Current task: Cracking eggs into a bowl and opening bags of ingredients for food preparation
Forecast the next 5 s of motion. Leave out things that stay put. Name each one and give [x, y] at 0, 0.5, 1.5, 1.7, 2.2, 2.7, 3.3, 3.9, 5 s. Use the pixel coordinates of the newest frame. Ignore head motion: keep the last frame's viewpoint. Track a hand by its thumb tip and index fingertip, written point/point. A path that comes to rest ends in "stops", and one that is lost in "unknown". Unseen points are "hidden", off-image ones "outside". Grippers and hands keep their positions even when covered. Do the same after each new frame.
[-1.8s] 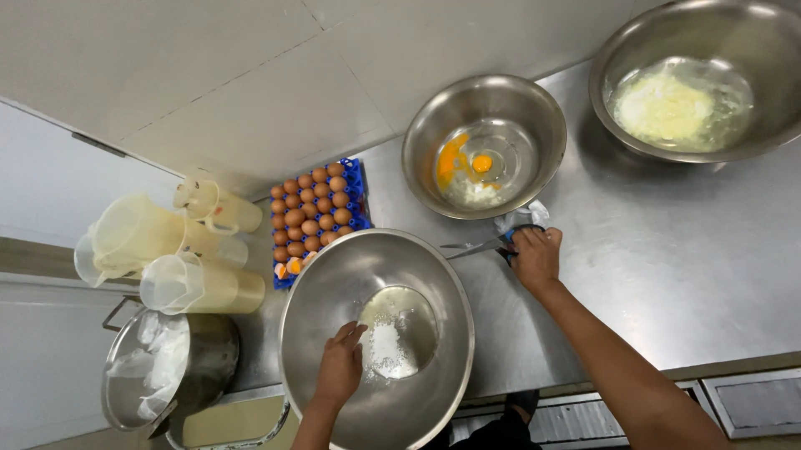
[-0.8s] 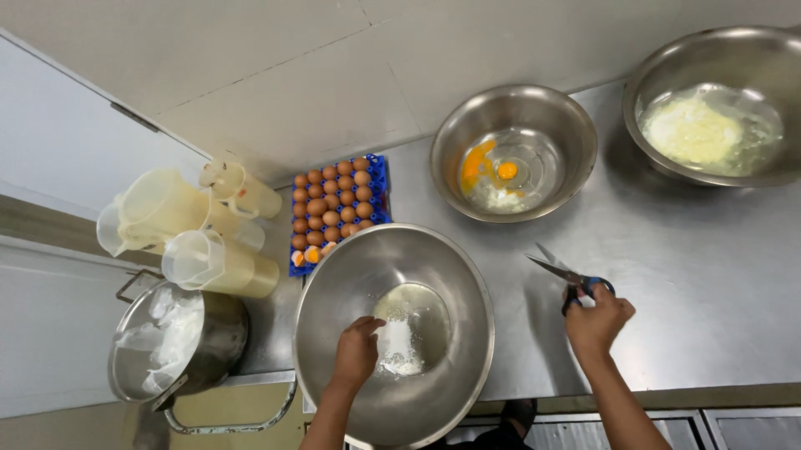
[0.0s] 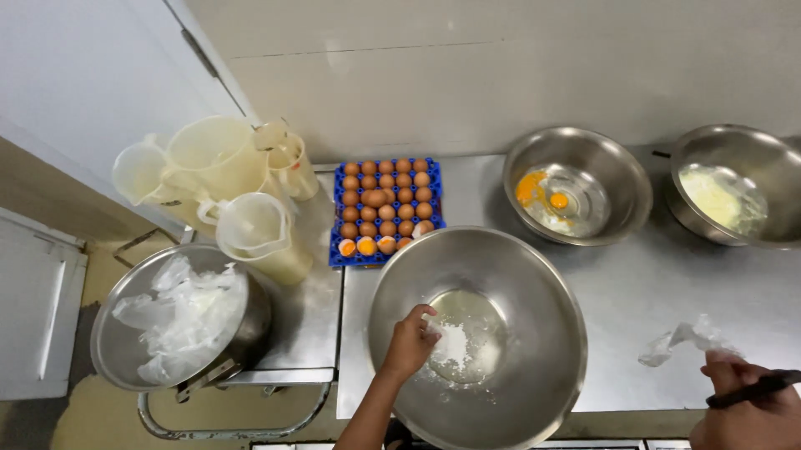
blue-handled scissors: [773, 384] [614, 371] [200, 297] [198, 294] [160, 370] [117, 364] [490, 364] [693, 405] [690, 393]
clear plastic bag strip: [682, 337] [545, 338] [307, 311] [297, 304] [231, 275] [190, 262] hidden hidden hidden
small plastic bag of white powder: [433, 325] [390, 327] [276, 376] [260, 368] [184, 340] [181, 333] [347, 332] [448, 325] [449, 335]
left hand: [438, 335]/[435, 317] [377, 320]/[371, 304] [272, 364]/[277, 358] [249, 364]/[248, 358] [187, 332]/[181, 332] [189, 326]/[181, 328] [341, 340]/[348, 343] [444, 336]/[450, 318] [436, 336]/[452, 325]
right hand: [722, 394]/[711, 363] [593, 356]/[599, 371] [306, 306]/[325, 299] [298, 303]/[317, 297] [240, 374]/[275, 367] [217, 357]/[243, 354] [499, 380]/[519, 405] [644, 408]/[657, 439] [631, 405]/[652, 436]

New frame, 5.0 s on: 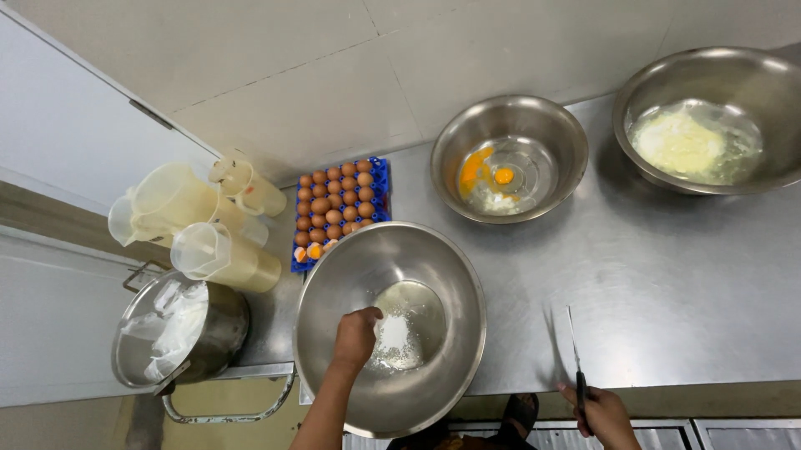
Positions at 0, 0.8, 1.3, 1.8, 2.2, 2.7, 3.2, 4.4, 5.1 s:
blue-handled scissors: [579, 370] [567, 378] [560, 383] [678, 330] [697, 291] [698, 297] stops
large steel mixing bowl: [389, 330] [389, 330] [389, 330] [395, 324] [452, 304] [461, 306] stops
brown egg: [302, 238] [302, 238] [302, 238] [302, 238] [302, 238] [302, 238] [302, 238] [341, 294] [432, 325]
brown egg: hidden hidden hidden hidden [367, 228] [367, 228] [372, 224] [411, 296] [478, 329]
left hand: [363, 327]/[381, 316] [364, 320]/[361, 324] unknown

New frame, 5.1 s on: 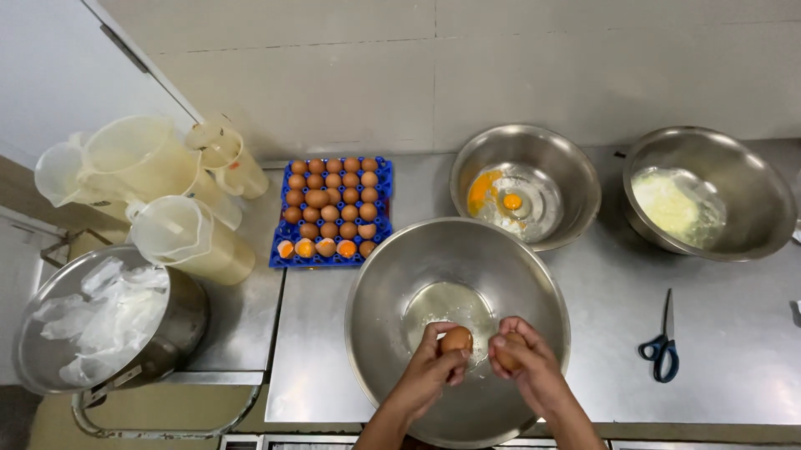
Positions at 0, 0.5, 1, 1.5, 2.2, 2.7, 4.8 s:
brown egg: [456, 341] [463, 344] [459, 348] [455, 343] [427, 331] [399, 322] [288, 229]
brown egg: [509, 351] [494, 345] [483, 345] [481, 338] [482, 338] [483, 338] hidden
left hand: [467, 356]/[460, 331] [468, 354]/[462, 331] [469, 356]/[457, 336] [463, 351]/[457, 331] [428, 343]/[434, 322] [418, 330]/[413, 316] [300, 256]/[288, 230]
right hand: [494, 341]/[502, 337] [466, 354]/[462, 328] [467, 355]/[459, 335] [467, 349]/[452, 333] [486, 325]/[475, 319] [458, 338]/[472, 307] unknown

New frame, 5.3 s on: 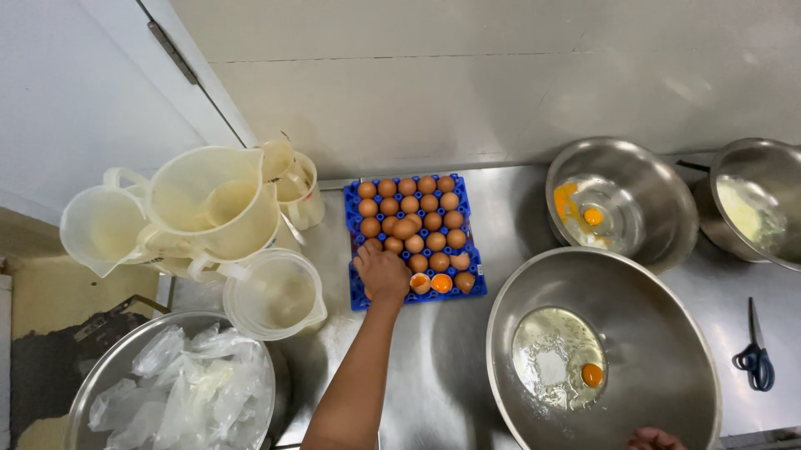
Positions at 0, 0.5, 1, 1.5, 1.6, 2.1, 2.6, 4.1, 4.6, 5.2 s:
brown egg: hidden hidden hidden [607, 395] [600, 373] [669, 366] [682, 401] hidden hidden [648, 395]
brown egg: [398, 262] [398, 261] [397, 260] [487, 292] [515, 330] [561, 350] hidden [577, 363] [593, 361] [636, 369]
left hand: [395, 260]/[390, 261] [398, 257]/[397, 254] [406, 262]/[400, 259] [465, 309]/[447, 292] [473, 310]/[448, 290] [529, 378]/[546, 363] [539, 348]/[543, 351] [572, 374]/[567, 356] [573, 372]/[579, 348] [627, 376]/[618, 361]

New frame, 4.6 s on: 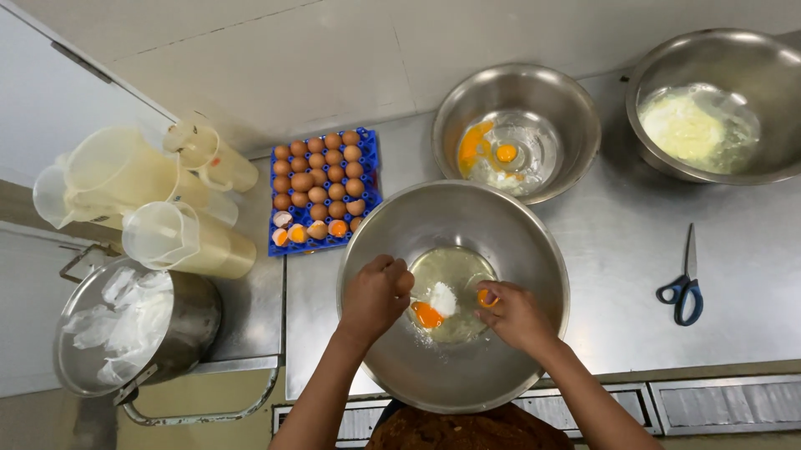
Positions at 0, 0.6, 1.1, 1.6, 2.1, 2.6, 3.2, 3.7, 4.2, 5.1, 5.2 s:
brown egg: hidden [504, 323] [504, 339] hidden hidden hidden [485, 372] [459, 313] [477, 310] stops
brown egg: [403, 283] [398, 279] [360, 274] [377, 266] hidden hidden hidden [301, 216] stops
brown egg: [318, 211] [318, 211] [318, 211] [318, 211] [318, 211] [308, 210] [293, 207] [416, 322] [449, 315] [450, 308] [450, 307]
left hand: [397, 295]/[402, 274] [408, 290]/[404, 277] [354, 283]/[381, 259] [379, 273]/[381, 251] [310, 210]/[303, 199] [335, 206]/[326, 197] [286, 210]/[283, 201] [406, 309]/[422, 305] [447, 310]/[455, 307] [450, 324]/[448, 298] [451, 323]/[450, 298]
right hand: [481, 315]/[476, 290] [482, 328]/[482, 303] [477, 340]/[481, 316] [490, 355]/[501, 331] [494, 379]/[510, 350] [457, 377]/[474, 354] [468, 375]/[491, 362] [448, 323]/[460, 293] [479, 322]/[484, 294] [457, 320]/[453, 296] [459, 318]/[452, 296]

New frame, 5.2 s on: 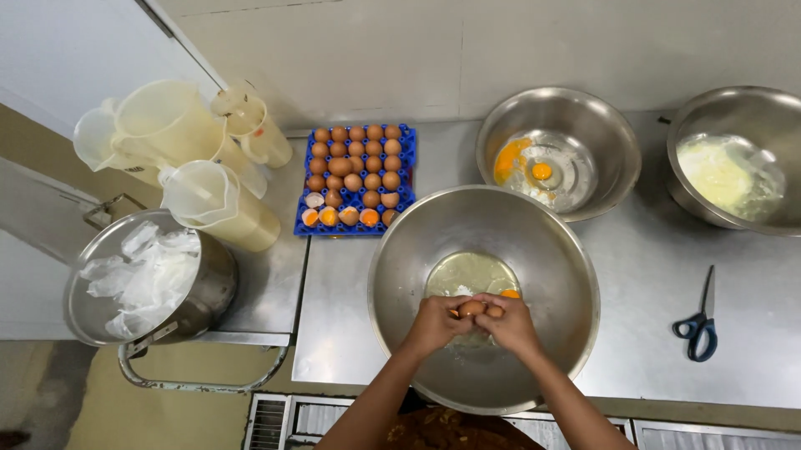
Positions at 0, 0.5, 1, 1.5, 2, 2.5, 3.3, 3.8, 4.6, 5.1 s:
brown egg: [494, 310] [496, 316] [511, 309] [547, 335] [524, 343] [504, 349] [504, 303] [521, 305] [489, 311] [484, 309]
brown egg: [471, 307] [461, 313] [457, 300] [381, 222] [351, 197] stops
brown egg: [339, 166] [339, 166] [339, 166] [339, 166] [349, 173] [361, 182] [470, 304] [481, 307] [462, 308] [463, 306]
left hand: [475, 321]/[476, 297] [460, 325]/[464, 305] [443, 294]/[457, 288] [395, 233]/[391, 215] [346, 166]/[333, 148] [358, 164]/[372, 179] [468, 287]/[468, 301] [490, 320]/[483, 298] [494, 324]/[489, 299] [488, 324]/[482, 303]
right hand: [477, 320]/[473, 297] [487, 324]/[475, 302] [482, 313]/[495, 295] [519, 323]/[534, 309] unknown

